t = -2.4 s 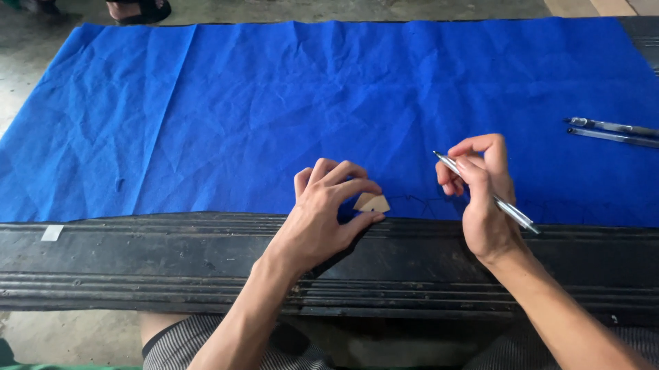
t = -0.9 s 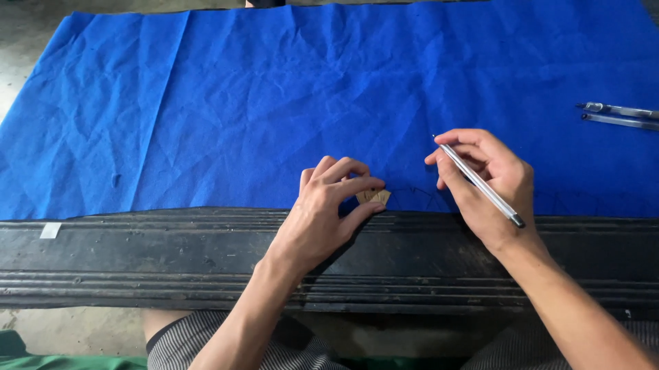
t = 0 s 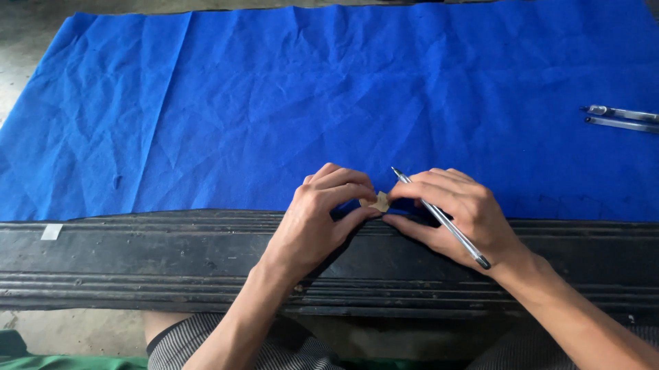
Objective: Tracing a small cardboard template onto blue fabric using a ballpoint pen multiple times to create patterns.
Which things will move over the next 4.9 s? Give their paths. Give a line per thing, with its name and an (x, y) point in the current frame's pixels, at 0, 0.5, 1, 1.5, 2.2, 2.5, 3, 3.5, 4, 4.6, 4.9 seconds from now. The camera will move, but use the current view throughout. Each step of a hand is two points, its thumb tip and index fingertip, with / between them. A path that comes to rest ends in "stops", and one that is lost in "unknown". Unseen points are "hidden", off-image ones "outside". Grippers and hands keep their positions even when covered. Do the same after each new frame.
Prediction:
clear ballpoint pen with black ends: (441, 218) (481, 196) (482, 191) (438, 215) (443, 208) (446, 206) (495, 180) (483, 199) (466, 211) stops
left hand: (378, 212)/(378, 200) (378, 215)/(380, 204) (378, 212)/(380, 207) (371, 210)/(376, 203) (372, 211)/(378, 206) (378, 209)/(371, 212) (379, 207)/(390, 199) (381, 209)/(386, 206) stops
right hand: (386, 214)/(384, 198) (439, 158)/(419, 145) (438, 164)/(415, 163) (382, 205)/(381, 194) (384, 207)/(385, 187) (383, 208)/(385, 182) (461, 153)/(451, 147) (420, 187)/(423, 175) (409, 207)/(414, 209) stops

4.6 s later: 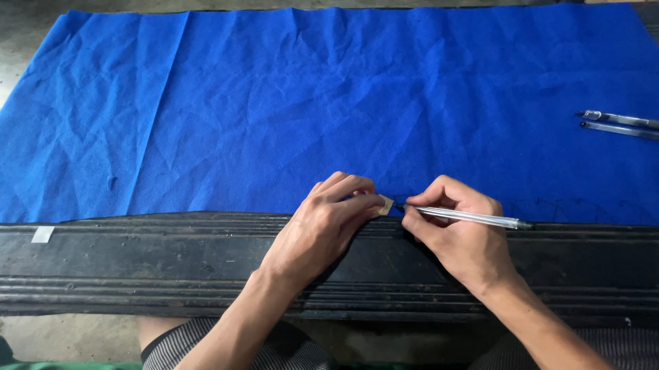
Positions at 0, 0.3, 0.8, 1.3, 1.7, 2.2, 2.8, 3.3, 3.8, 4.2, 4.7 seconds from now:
clear ballpoint pen with black ends: (463, 216) (464, 214) (459, 217) (457, 224) (454, 224) (454, 229) stops
right hand: (406, 210)/(412, 213) (407, 209)/(414, 212) (405, 210)/(410, 214) (403, 214)/(413, 221) (400, 210)/(415, 220) (397, 217)/(416, 227) (399, 217)/(417, 230) (401, 211)/(417, 223) (399, 216)/(418, 229) (401, 210)/(418, 222) (401, 215)/(421, 228)

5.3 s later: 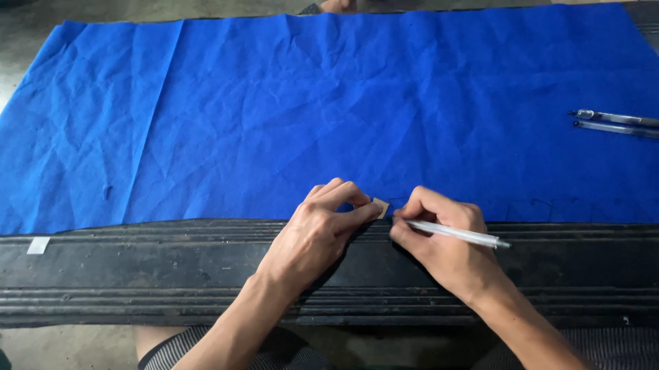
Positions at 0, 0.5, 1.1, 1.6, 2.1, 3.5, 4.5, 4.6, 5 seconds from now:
clear ballpoint pen with black ends: (449, 231) (449, 233) (447, 233) (449, 228) (446, 233) (442, 186) (450, 188) (442, 189) (453, 190)
right hand: (395, 221)/(414, 231) (393, 220)/(414, 232) (397, 220)/(415, 230) (398, 217)/(412, 225) (397, 217)/(413, 227) (387, 197)/(394, 198) (390, 198)/(406, 202) (387, 198)/(399, 200) (392, 201)/(410, 204)

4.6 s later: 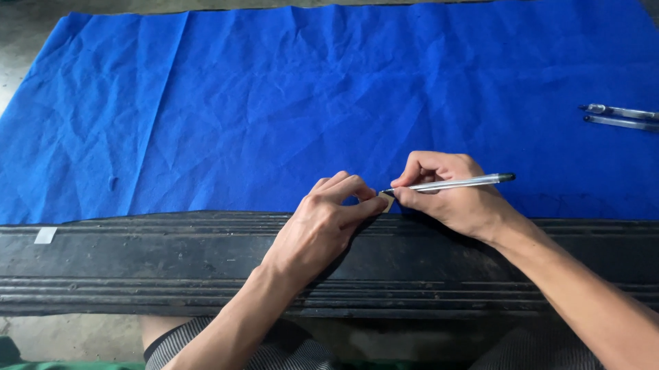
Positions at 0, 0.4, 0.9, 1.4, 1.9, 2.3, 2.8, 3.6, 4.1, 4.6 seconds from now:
clear ballpoint pen with black ends: (448, 184) (459, 185) (447, 185) (458, 169) (456, 174) (450, 193) (445, 192) (443, 191) (464, 169) (433, 149)
left hand: (372, 207)/(392, 203) (373, 207)/(392, 203) (374, 208)/(393, 203) (371, 207)/(393, 204) (373, 208)/(393, 204) (373, 208)/(390, 204) (379, 209)/(381, 207) (379, 202)/(383, 202) (380, 203)/(373, 203) (385, 208)/(372, 200)
right hand: (392, 192)/(404, 194) (397, 195)/(416, 198) (391, 193)/(402, 194) (401, 189)/(413, 193) (399, 186)/(413, 197) (390, 180)/(382, 175) (385, 197)/(385, 195) (385, 197)/(384, 197) (405, 164)/(390, 159) (383, 176)/(379, 166)

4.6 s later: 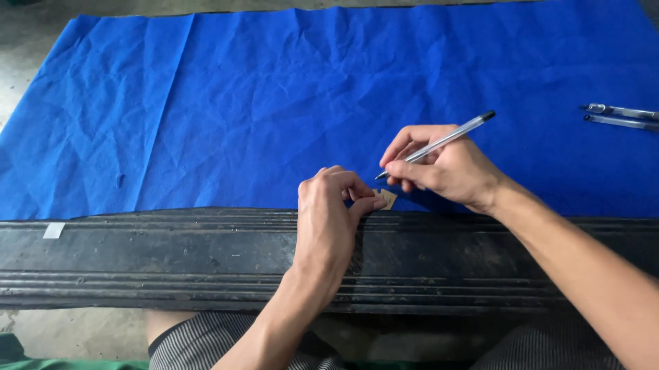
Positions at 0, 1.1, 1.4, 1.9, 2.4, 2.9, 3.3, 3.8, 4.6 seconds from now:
clear ballpoint pen with black ends: (435, 146) (407, 146) (405, 147) (402, 144) (405, 136) (408, 139) (409, 140) (416, 137) (412, 142)
right hand: (385, 173)/(381, 163) (354, 173)/(373, 179) (351, 175)/(371, 180) (349, 172)/(371, 178) (359, 170)/(385, 171) (362, 169)/(386, 174) stops

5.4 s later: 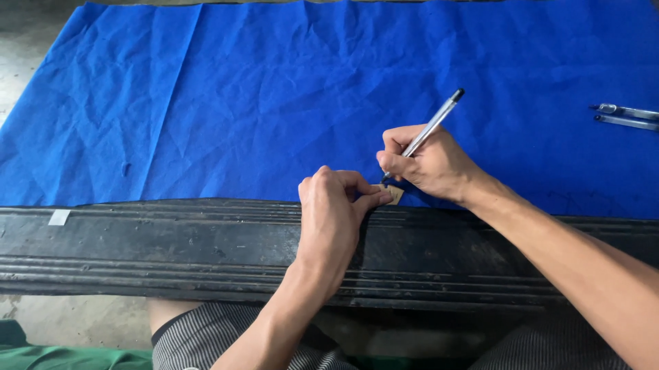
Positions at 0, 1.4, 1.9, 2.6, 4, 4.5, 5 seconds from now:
clear ballpoint pen with black ends: (422, 135) (431, 145) (431, 144) (403, 132) (405, 135) (406, 131) (406, 127)
right hand: (371, 160)/(395, 172) (379, 157)/(407, 177) (376, 163)/(405, 180) (366, 163)/(398, 174) (366, 164)/(404, 173) (366, 162)/(405, 170) (369, 160)/(409, 168)

